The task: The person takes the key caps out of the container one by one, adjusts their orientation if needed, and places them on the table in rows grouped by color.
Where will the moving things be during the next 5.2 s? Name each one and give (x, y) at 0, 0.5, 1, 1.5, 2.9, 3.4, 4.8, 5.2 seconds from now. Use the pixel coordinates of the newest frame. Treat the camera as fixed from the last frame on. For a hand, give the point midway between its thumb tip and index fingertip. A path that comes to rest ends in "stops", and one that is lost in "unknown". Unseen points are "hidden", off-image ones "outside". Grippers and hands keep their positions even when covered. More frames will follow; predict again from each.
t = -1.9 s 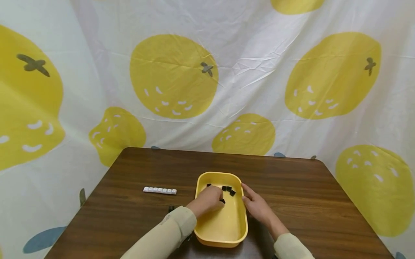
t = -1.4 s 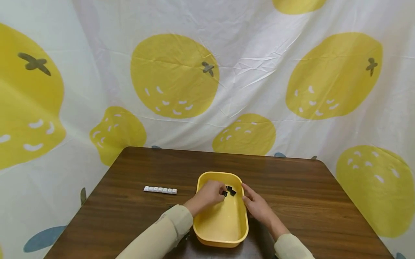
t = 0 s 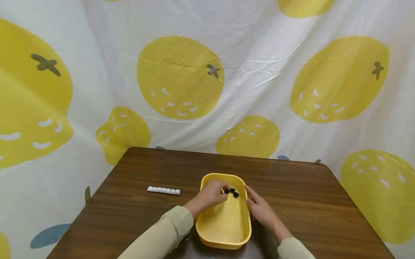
black keycap: (227, 191) (226, 190) (224, 186) (215, 179) (163, 204) (169, 207) stops
left hand: (229, 189) (229, 188) (229, 184) (219, 178) (168, 202) (173, 204) (197, 186) (220, 184)

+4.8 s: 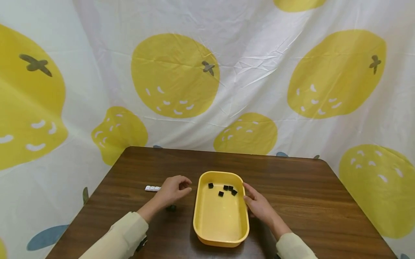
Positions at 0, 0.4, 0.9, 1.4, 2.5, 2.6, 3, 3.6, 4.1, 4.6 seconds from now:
black keycap: (220, 194) (220, 194) (220, 194) (223, 193) (228, 189) (228, 191) (228, 191) (226, 202) (233, 205) (233, 205)
left hand: (195, 184) (217, 182) (222, 188) (219, 190) (229, 189) (229, 189) (228, 190) (226, 197) (229, 194) (233, 202)

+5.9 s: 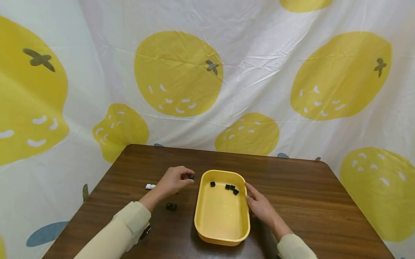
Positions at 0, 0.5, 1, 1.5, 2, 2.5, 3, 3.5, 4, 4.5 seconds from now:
black keycap: (191, 177) (167, 189) (163, 194) (159, 201) (162, 203) stops
left hand: (198, 176) (174, 186) (169, 192) (166, 199) (167, 200) (169, 201) (170, 201) (193, 183) (231, 185) (234, 190)

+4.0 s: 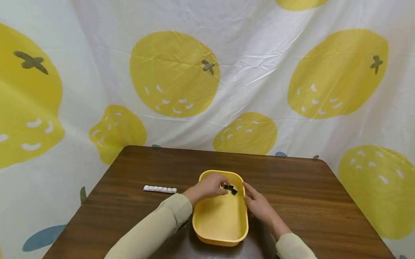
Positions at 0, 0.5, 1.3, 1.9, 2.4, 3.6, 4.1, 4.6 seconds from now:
black keycap: (234, 191) (234, 191) (230, 197) (228, 190) (223, 186) (181, 182) (156, 198) (156, 205)
left hand: (229, 185) (233, 190) (233, 194) (229, 189) (230, 187) (187, 180) (164, 195) (162, 202)

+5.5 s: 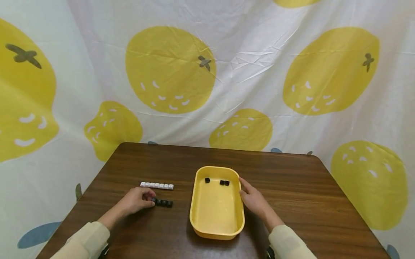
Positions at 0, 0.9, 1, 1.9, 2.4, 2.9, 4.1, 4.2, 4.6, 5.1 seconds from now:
black keycap: (207, 181) (207, 181) (207, 181) (208, 182) (212, 173) (212, 176) (202, 210) (202, 210) (202, 210) (205, 208)
left hand: (161, 197) (205, 173) (209, 173) (211, 180) (215, 173) (215, 175) (216, 185) (214, 188) (208, 199) (207, 208)

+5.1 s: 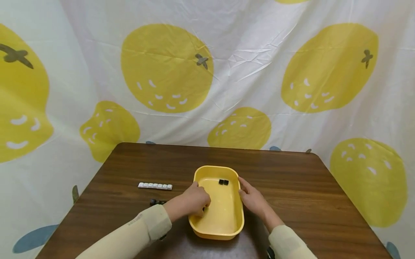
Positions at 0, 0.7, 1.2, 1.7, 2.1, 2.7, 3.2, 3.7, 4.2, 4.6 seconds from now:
black keycap: (204, 208) (198, 181) (171, 183) (145, 196) (144, 202) (148, 201) stops
left hand: (206, 207) (206, 180) (178, 179) (153, 193) (151, 199) (155, 198) (171, 180) (218, 173) (223, 177) (222, 182)

